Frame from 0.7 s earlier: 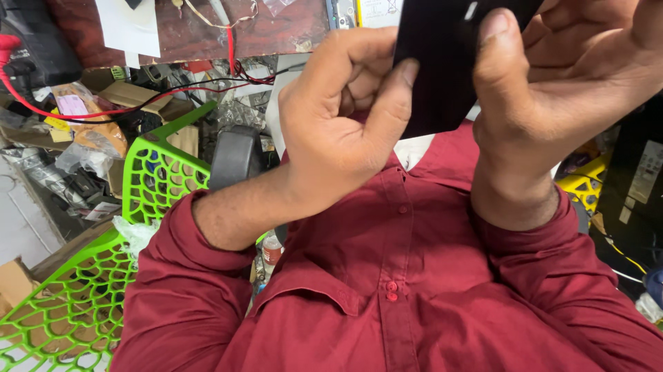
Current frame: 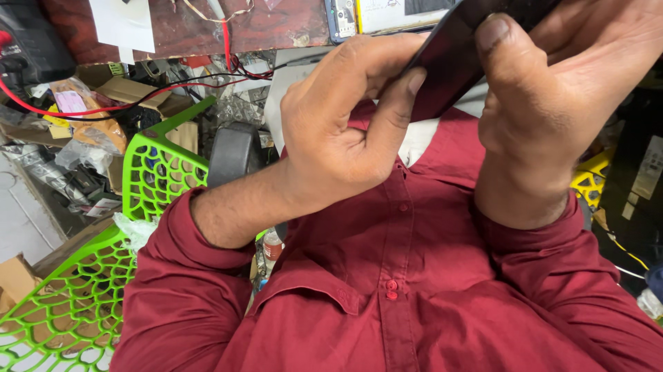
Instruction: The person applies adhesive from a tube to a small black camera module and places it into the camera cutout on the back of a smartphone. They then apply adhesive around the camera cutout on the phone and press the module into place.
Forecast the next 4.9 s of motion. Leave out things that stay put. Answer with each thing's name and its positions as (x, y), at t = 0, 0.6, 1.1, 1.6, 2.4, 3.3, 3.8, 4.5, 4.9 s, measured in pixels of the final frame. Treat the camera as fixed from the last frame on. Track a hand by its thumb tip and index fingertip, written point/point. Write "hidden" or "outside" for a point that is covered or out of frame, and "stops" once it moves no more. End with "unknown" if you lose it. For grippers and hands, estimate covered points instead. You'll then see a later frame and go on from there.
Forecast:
dark blue phone back cover: (464, 46) (445, 48) (434, 22) (450, 5) (409, 7) (408, 41) (419, 55) (442, 114) (423, 103)
left hand: (409, 70)/(415, 46) (394, 55)/(383, 21) (395, 52)/outside (433, 99)/outside outside (348, 2)/outside (377, 20)/(435, 3) (440, 86)/(486, 55) (404, 45)/(468, 33)
right hand: (491, 48)/(549, 9) (488, 49)/outside (455, 36)/outside (461, 43)/(491, 15) (482, 35)/(506, 27) (480, 23)/(493, 32) outside outside/(637, 0) outside

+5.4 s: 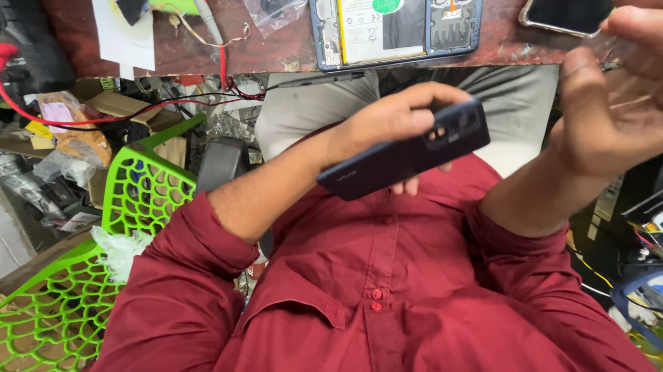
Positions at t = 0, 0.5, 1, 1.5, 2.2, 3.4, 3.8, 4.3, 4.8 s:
dark blue phone back cover: (406, 152) (403, 155) (395, 132) (397, 133) (386, 132) (412, 14) (419, 8) (422, 2) (426, 3)
left hand: (424, 115)/(468, 99) (427, 119)/(469, 115) (402, 74)/(449, 85) (414, 77)/(456, 88) (415, 73)/(452, 95) (405, 66)/outside (415, 62)/outside (428, 52)/outside (434, 49)/outside
right hand: (623, 43)/(612, 51) (624, 75)/(625, 98) (532, 74)/(562, 52) (471, 142)/(481, 61) (448, 148)/(483, 50) (470, 66)/outside (489, 56)/outside (480, 55)/outside (496, 75)/(514, 19)

